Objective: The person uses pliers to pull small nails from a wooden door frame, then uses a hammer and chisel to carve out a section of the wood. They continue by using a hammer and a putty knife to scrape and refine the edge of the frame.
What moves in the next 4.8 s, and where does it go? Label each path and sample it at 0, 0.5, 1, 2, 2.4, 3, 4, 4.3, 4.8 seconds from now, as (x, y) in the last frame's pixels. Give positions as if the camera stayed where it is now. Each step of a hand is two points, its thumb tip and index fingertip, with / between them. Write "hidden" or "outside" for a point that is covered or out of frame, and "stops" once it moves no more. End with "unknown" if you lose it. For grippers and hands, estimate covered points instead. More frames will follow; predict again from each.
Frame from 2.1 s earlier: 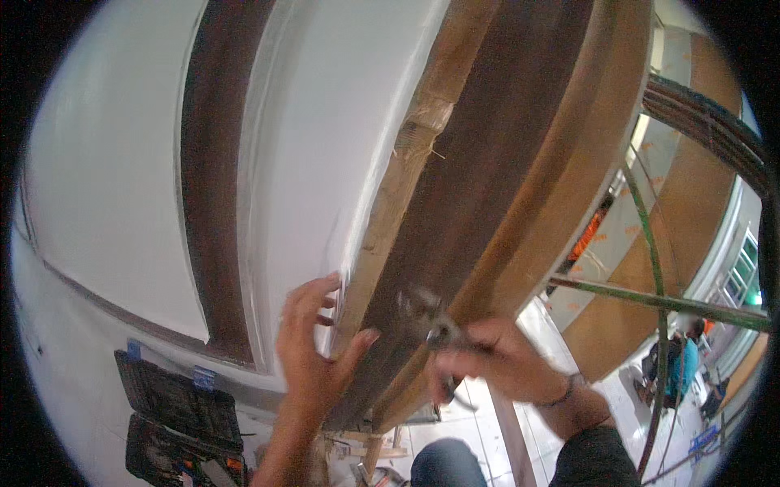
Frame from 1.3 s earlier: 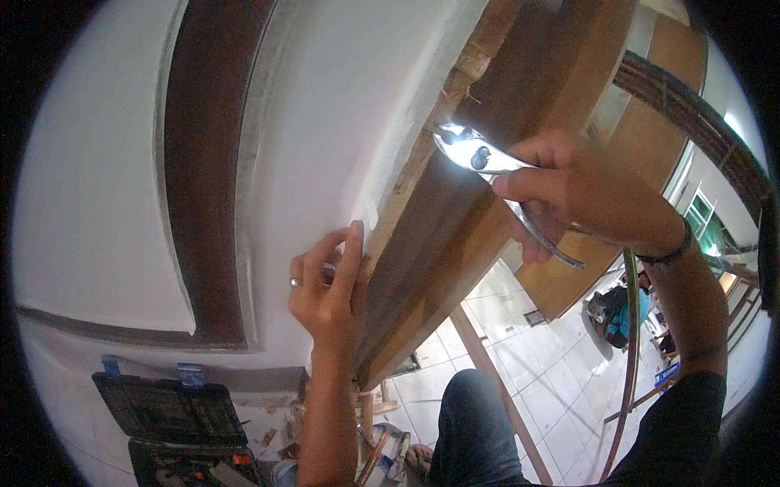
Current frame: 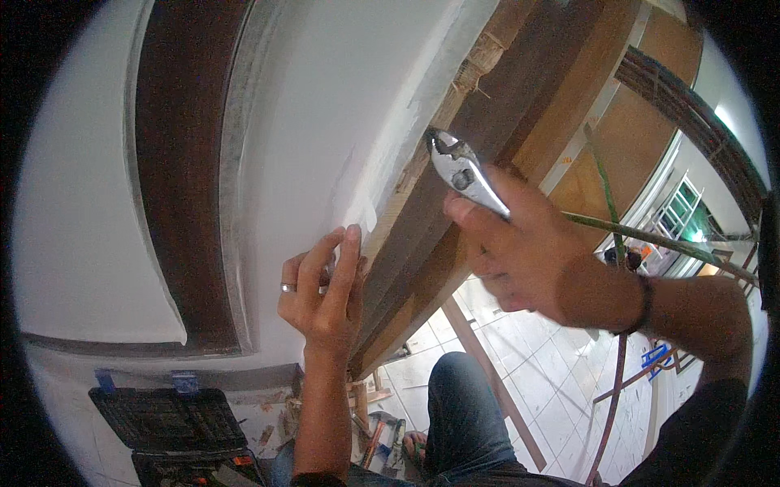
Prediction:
silver slip-joint pliers: (472, 186) (423, 196) (419, 211) (429, 316) (403, 334) (340, 355) (349, 349) (335, 346) (356, 359)
small thin metal nails: hidden hidden hidden (298, 290) (306, 260) (302, 243) (295, 241) (298, 241) (298, 249)
left hand: (355, 256)/(356, 234) (355, 254)/(350, 232) (353, 254)/(351, 234) (278, 283)/(286, 282) (296, 250)/(303, 252) (291, 236)/(297, 229) (288, 237)/(296, 228) (290, 235)/(296, 228) (287, 242)/(293, 238)
right hand: (450, 214)/(455, 221) (399, 207)/(405, 205) (391, 220)/(393, 213) (427, 332)/(390, 327) (406, 353)/(385, 354) (344, 369)/(339, 364) (350, 364)/(351, 367) (335, 362)/(340, 355) (343, 365)/(344, 355)

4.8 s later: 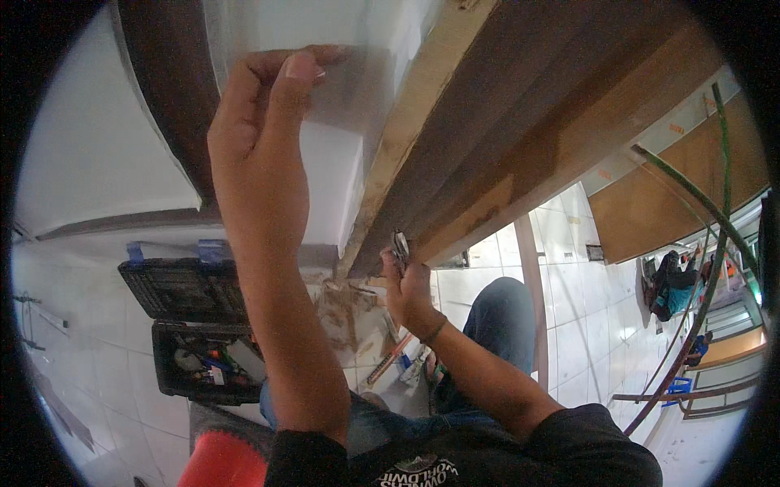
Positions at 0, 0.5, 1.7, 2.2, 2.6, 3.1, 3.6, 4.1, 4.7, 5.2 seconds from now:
silver slip-joint pliers: (401, 252) (445, 260) (387, 246) (375, 234) (370, 231) (361, 229) (362, 243) (365, 234) (373, 239) (356, 242)
left hand: (299, 60)/(319, 64) (389, 167)/(381, 152) (349, 103)/(346, 93) (353, 104)/(346, 92) (352, 103)/(345, 93) (350, 101)/(343, 91) (346, 93)/(339, 86) (340, 82)/(333, 79) (338, 93)/(330, 88) (329, 100)/(329, 99)
right hand: (383, 256)/(390, 244) (430, 276)/(412, 279) (386, 280)/(381, 261) (375, 255)/(381, 248) (368, 254)/(381, 245) (356, 243)/(370, 234) (358, 257)/(364, 245) (361, 244)/(376, 234) (363, 241)/(383, 226) (350, 250)/(360, 233)

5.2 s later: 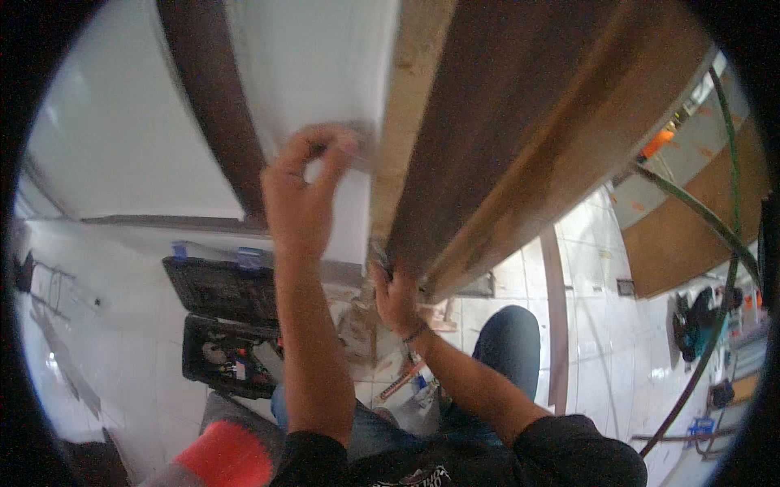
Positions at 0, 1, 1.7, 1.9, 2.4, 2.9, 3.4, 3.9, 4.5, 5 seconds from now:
silver slip-joint pliers: (383, 263) hidden (389, 290) (389, 300) (406, 316) (394, 296) (392, 289) (385, 291) (388, 282) (392, 278)
left hand: (348, 141)/(350, 139) (356, 276)/(359, 266) (355, 268)/(366, 282) (356, 264)/(372, 280) (356, 275)/(374, 282) (312, 272)/(321, 294) (298, 278)/(308, 298) stops
right hand: (376, 270)/(387, 256) (391, 300)/(386, 285) (409, 306)/(420, 312) (402, 307)/(413, 317) (404, 327)/(397, 319) (391, 300)/(371, 301) (388, 301)/(377, 300) (383, 293)/(366, 300) (385, 287)/(367, 294) (389, 283)/(369, 291)

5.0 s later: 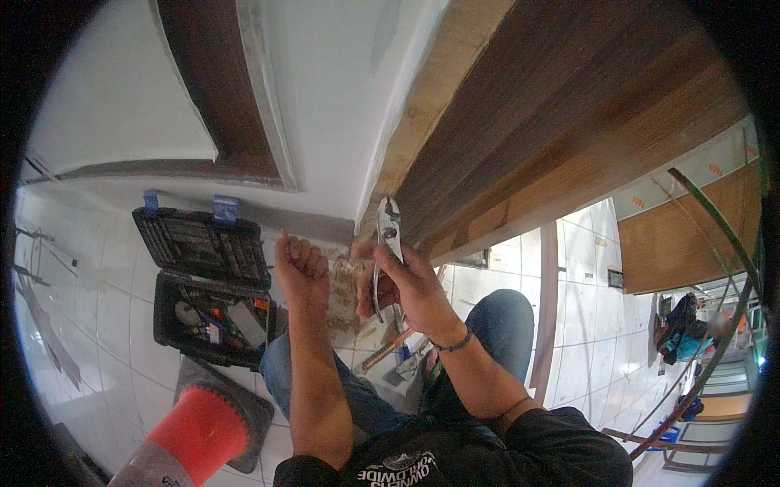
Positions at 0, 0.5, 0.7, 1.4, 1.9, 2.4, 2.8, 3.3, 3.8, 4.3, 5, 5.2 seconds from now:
silver slip-joint pliers: (390, 241) (388, 237) (381, 245) (391, 233) (385, 226) (381, 245) (434, 233) (649, 67) outside hidden hidden hidden
left hand: (281, 233)/(292, 258) (283, 232)/(293, 257) (282, 233)/(294, 257) (285, 231)/(294, 257) (282, 227)/(292, 252) (283, 232)/(293, 256) (287, 231)/(298, 254) (300, 214)/(310, 236) (306, 212)/(312, 233) (306, 213)/(315, 234) (303, 217)/(312, 239) (302, 216)/(310, 240)
right hand: (387, 248)/(361, 255) (385, 240)/(358, 249) (376, 248)/(354, 256) (396, 230)/(356, 246) (392, 228)/(372, 258) (370, 264)/(360, 260) (437, 249)/(410, 220) (667, 84)/(602, 78) unknown

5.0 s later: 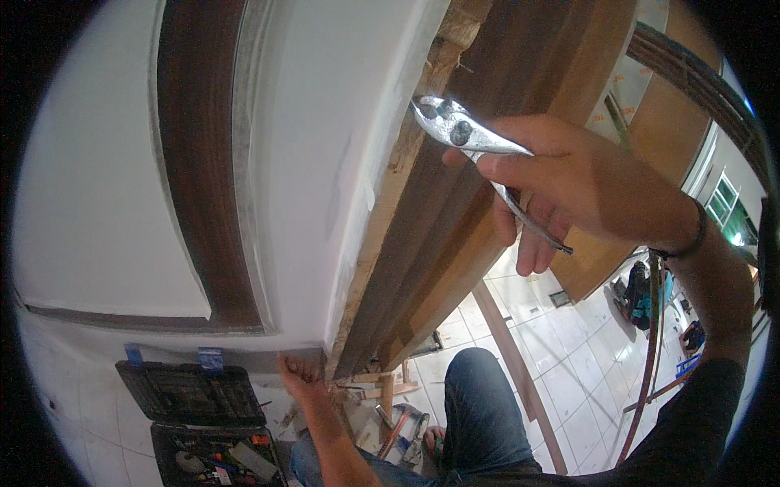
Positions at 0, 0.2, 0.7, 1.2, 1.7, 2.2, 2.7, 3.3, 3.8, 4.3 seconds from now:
silver slip-joint pliers: (477, 142) (471, 134) (444, 154) (413, 168) (392, 176) (409, 166) (419, 180) (364, 378) (375, 396) (374, 402)
left hand: (278, 354)/(291, 370) (277, 354)/(290, 371) (275, 352)/(290, 368) (276, 356)/(291, 375) (272, 359)/(286, 373) (269, 361)/(287, 379) (262, 368)/(277, 381) (292, 357)/(305, 363) (311, 351)/(333, 371) (311, 351)/(331, 368)
right hand: (499, 149)/(470, 161) (491, 144)/(468, 152) (439, 178)/(451, 160) (401, 191)/(423, 164) (386, 199)/(412, 172) (395, 192)/(428, 155) (432, 190)/(400, 176) (374, 383)/(366, 368) (381, 401)/(370, 398) (388, 408)/(373, 405)

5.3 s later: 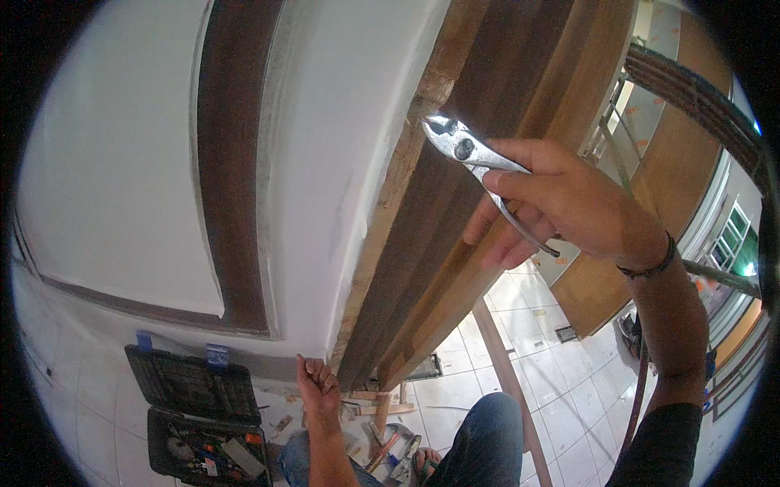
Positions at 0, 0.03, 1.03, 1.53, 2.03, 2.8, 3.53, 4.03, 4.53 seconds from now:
silver slip-joint pliers: (480, 161) (480, 161) (482, 143) (482, 140) (446, 164) (396, 189) (430, 184) (435, 176) (415, 171)
left hand: (296, 356)/(311, 371) (296, 356)/(310, 372) (299, 357)/(311, 370) (295, 357)/(307, 371) (290, 359)/(304, 370) (278, 361)/(291, 373) (287, 364)/(301, 373) stops
right hand: (498, 166)/(470, 164) (497, 169)/(470, 167) (504, 165)/(483, 154) (496, 169)/(484, 156) (440, 186)/(452, 160) (389, 215)/(416, 180) (428, 187)/(410, 202) (433, 180)/(421, 196) (404, 181)/(401, 190)

